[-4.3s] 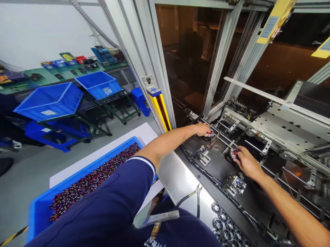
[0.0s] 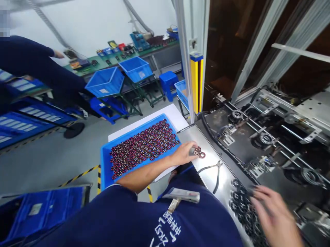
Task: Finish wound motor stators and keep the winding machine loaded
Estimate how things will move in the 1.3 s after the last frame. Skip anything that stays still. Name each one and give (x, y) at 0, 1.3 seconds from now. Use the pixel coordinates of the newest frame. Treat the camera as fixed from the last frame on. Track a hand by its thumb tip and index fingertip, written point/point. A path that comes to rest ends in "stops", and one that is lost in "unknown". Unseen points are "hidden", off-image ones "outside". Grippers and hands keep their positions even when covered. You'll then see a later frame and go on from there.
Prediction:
copper-wound motor stator: (196, 152) (198, 159)
left hand: (201, 157)/(200, 149) (208, 179)/(212, 172)

